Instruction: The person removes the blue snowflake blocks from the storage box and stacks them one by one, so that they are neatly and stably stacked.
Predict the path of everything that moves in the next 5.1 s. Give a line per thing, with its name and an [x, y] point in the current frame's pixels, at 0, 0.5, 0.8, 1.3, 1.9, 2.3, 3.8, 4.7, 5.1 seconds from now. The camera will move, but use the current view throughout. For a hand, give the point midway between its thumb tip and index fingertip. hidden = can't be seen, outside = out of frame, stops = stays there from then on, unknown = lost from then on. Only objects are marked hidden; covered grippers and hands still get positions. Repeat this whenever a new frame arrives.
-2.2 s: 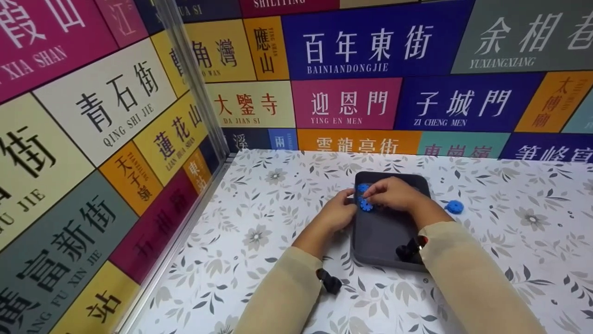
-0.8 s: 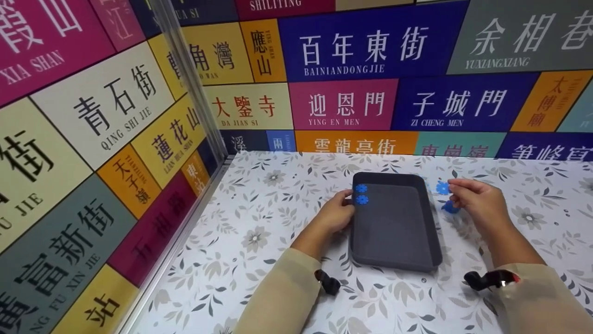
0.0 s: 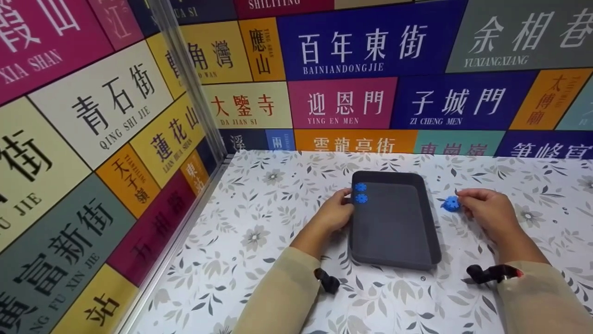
right hand: [461, 191] [463, 183] [449, 179] [426, 181] [401, 173] [383, 156] [369, 194] [371, 189] [372, 185]

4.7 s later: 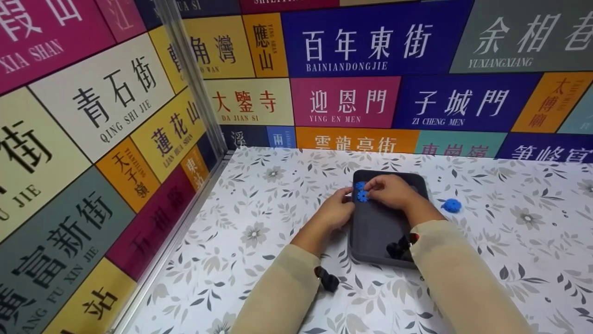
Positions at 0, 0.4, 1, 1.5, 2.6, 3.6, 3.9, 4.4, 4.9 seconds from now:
blue snowflake block: [362, 196] [364, 194] [390, 162] [452, 183] [453, 203] hidden hidden [453, 203] [453, 203]
right hand: [372, 188] [373, 184] [400, 155] [461, 174] [463, 194] [425, 191] [416, 190] [393, 165] [378, 154]

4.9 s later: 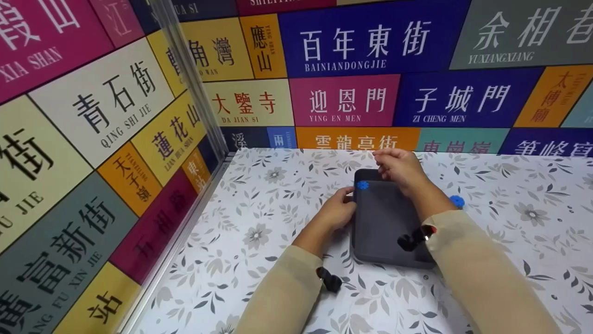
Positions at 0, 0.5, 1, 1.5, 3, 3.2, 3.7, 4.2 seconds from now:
blue snowflake block: [363, 185] [363, 185] [362, 186] [366, 189] [399, 159] [421, 168] [467, 185] [462, 196]
right hand: [379, 152] [374, 171] [369, 179] [370, 184] [408, 151] [429, 159] [477, 176] [471, 188]

